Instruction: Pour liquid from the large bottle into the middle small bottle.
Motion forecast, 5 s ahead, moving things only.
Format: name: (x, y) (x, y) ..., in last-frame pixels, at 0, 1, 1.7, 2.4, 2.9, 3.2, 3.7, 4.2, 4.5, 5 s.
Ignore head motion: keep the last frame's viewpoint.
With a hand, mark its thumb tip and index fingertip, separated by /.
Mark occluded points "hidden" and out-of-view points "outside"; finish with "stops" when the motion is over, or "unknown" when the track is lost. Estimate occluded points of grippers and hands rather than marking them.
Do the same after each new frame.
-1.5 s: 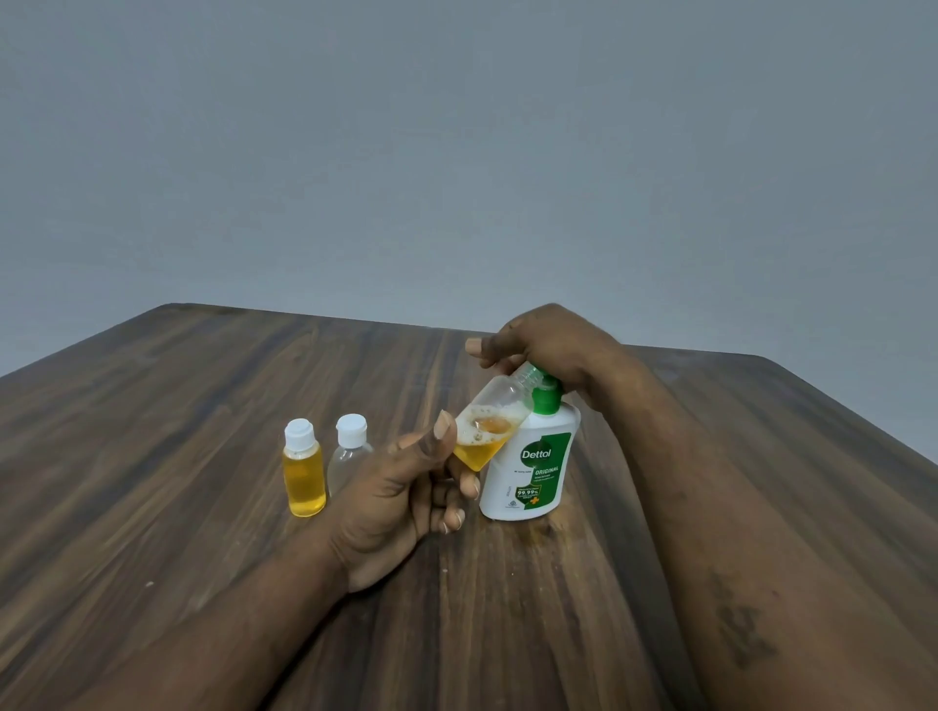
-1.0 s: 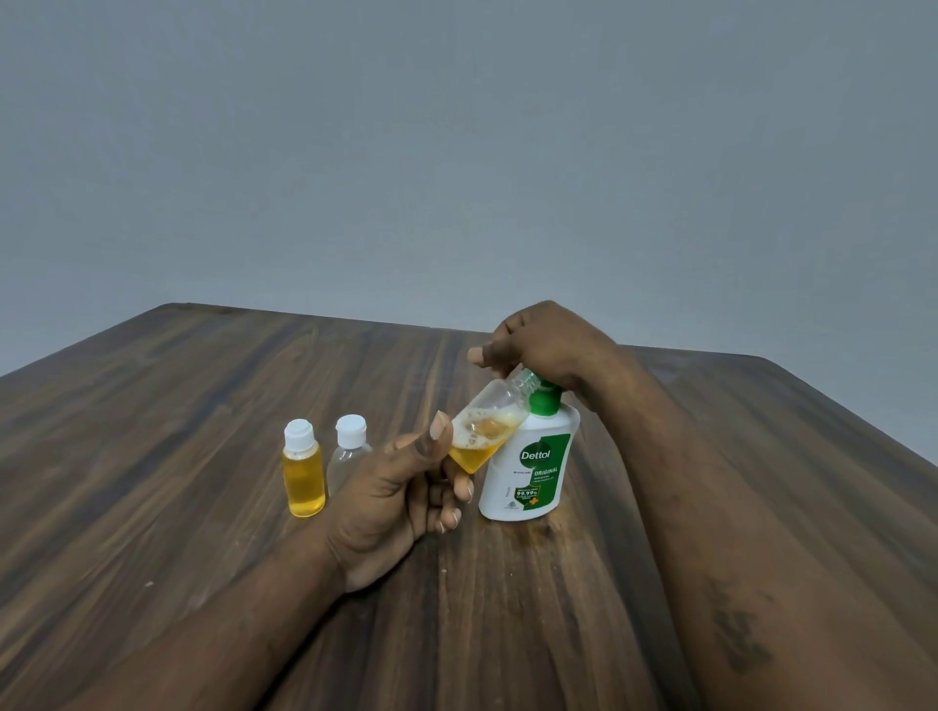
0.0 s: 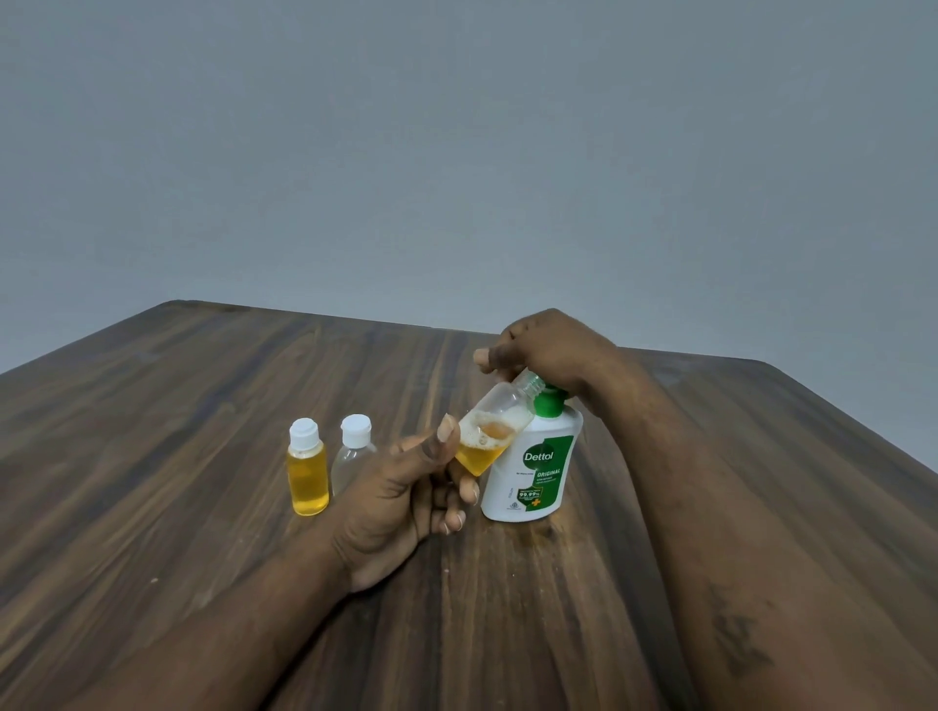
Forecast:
right hand: (476, 357)/(490, 372) (464, 331)/(494, 350) (463, 354)/(484, 374) (466, 342)/(486, 366) (463, 355)/(490, 370) (463, 343)/(496, 362) (465, 331)/(496, 352) (466, 323)/(495, 347) (463, 357)/(479, 379) (466, 358)/(483, 378)

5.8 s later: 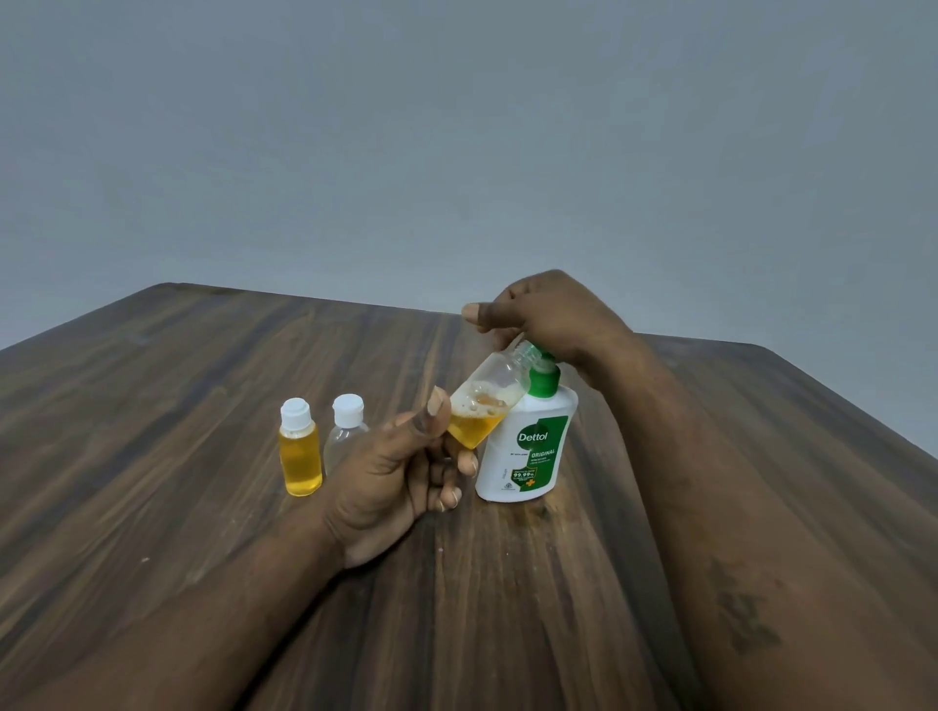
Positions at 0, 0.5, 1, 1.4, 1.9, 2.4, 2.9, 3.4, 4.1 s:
left hand: (454, 395)/(480, 441) (453, 394)/(472, 442) (448, 392)/(481, 431) (447, 392)/(483, 430) (450, 393)/(480, 435) (449, 395)/(487, 432) (503, 428)/(482, 383) (494, 412)/(467, 375) (498, 414)/(468, 370)
right hand: (464, 308)/(485, 334) (469, 320)/(482, 343) (468, 318)/(479, 355) (462, 324)/(478, 355) (463, 311)/(480, 342) (465, 290)/(485, 325) (474, 280)/(492, 333) (509, 262)/(510, 336) (496, 250)/(493, 332)

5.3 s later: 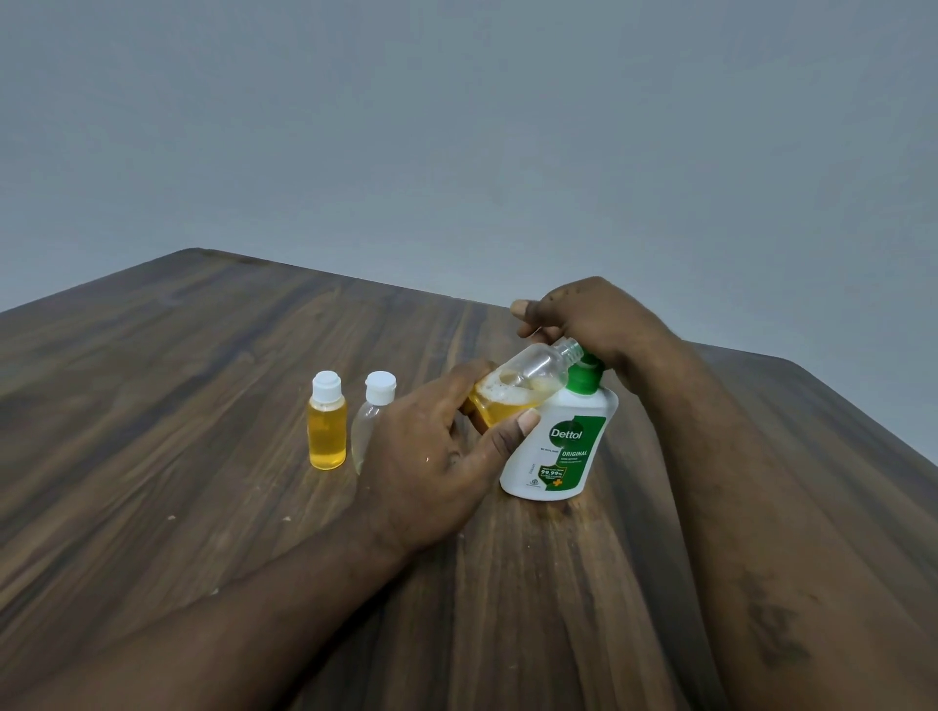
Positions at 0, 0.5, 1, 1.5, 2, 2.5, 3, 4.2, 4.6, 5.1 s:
left hand: (531, 403)/(503, 365) (534, 397)/(503, 354) (535, 402)/(505, 359) (536, 406)/(509, 369) (531, 405)/(506, 369) (534, 404)/(509, 367) (538, 406)/(511, 361) (537, 405)/(515, 366) (536, 407)/(516, 379) (528, 398)/(513, 381)
right hand: (512, 303)/(520, 337) (524, 257)/(535, 306) (526, 254)/(534, 295) (508, 299)/(524, 338) (506, 309)/(521, 345) (509, 286)/(526, 322) (518, 264)/(539, 303) (512, 275)/(530, 319) (503, 306)/(516, 341) (503, 299)/(519, 333)

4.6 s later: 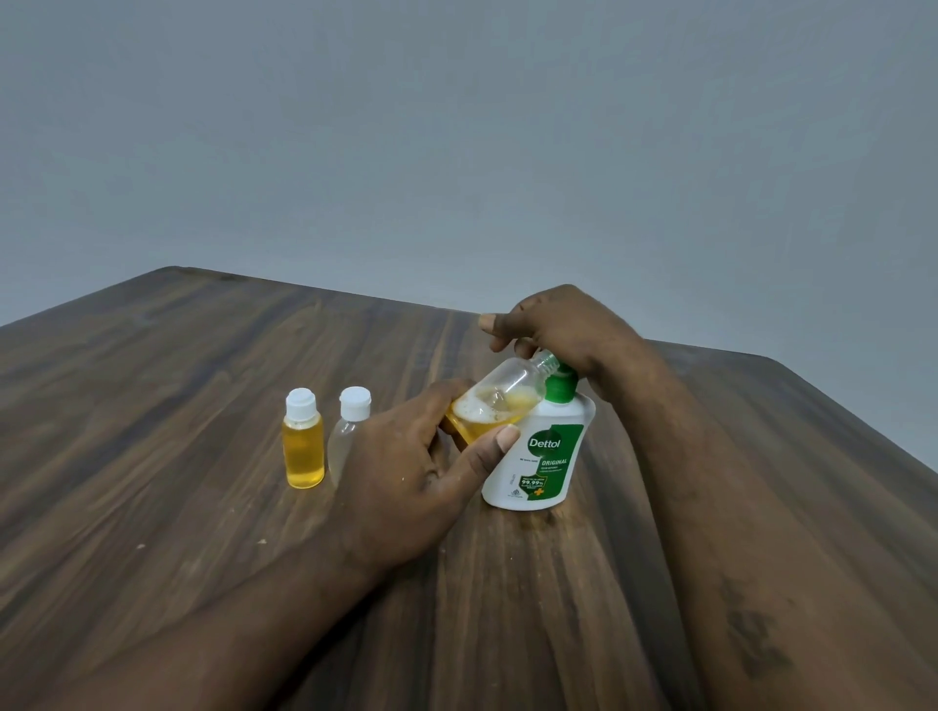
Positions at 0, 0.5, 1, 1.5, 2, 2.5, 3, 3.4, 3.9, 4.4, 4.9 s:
right hand: (477, 317)/(492, 351) (477, 310)/(495, 343) (484, 278)/(510, 307) (490, 280)/(507, 314) (482, 301)/(500, 330) (478, 318)/(494, 344) (477, 321)/(494, 348) (482, 282)/(505, 315) (483, 286)/(505, 320) (484, 308)/(501, 335) (478, 321)/(493, 346)

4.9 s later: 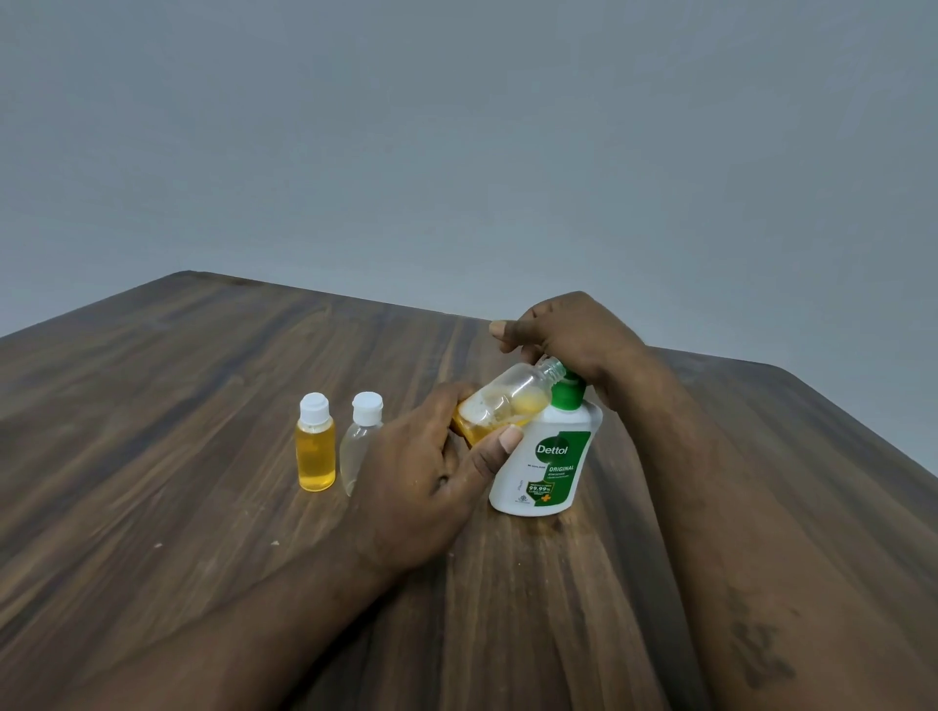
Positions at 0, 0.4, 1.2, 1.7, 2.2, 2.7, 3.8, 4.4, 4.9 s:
right hand: (489, 329)/(503, 354) (490, 309)/(507, 339) (488, 328)/(504, 356) (489, 332)/(505, 357) (493, 308)/(511, 337) (497, 287)/(518, 319) (494, 291)/(515, 325) (499, 283)/(519, 318) (492, 311)/(512, 337)

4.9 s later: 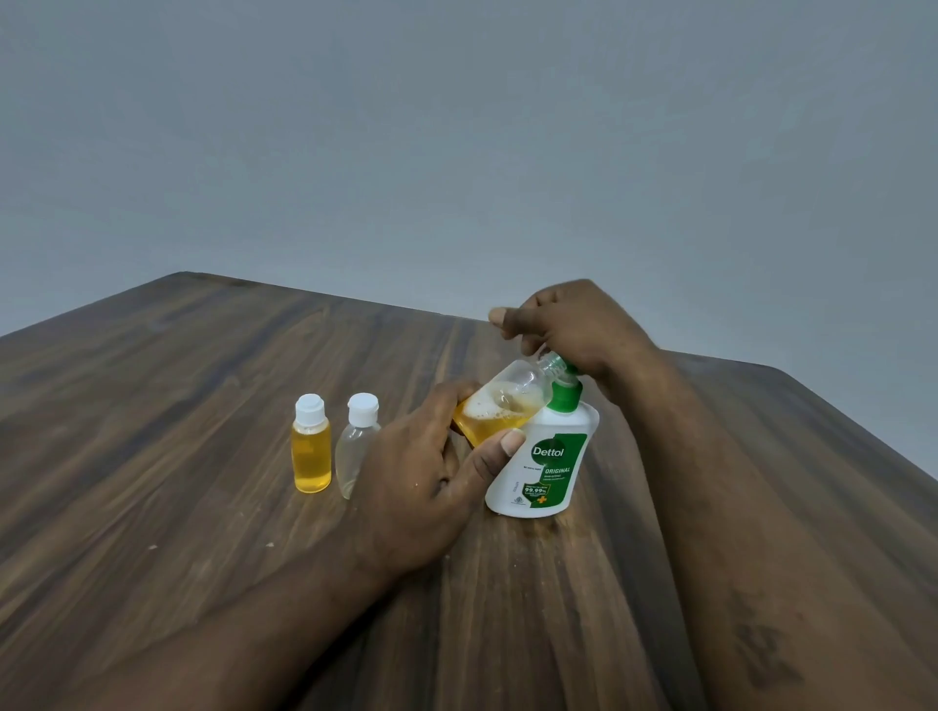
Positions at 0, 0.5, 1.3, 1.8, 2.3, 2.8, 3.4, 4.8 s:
right hand: (488, 311)/(508, 338) (485, 324)/(499, 350) (492, 287)/(513, 319) (487, 307)/(505, 336) (478, 325)/(507, 347) (480, 332)/(494, 362) (492, 291)/(509, 328) (496, 329)/(500, 349)

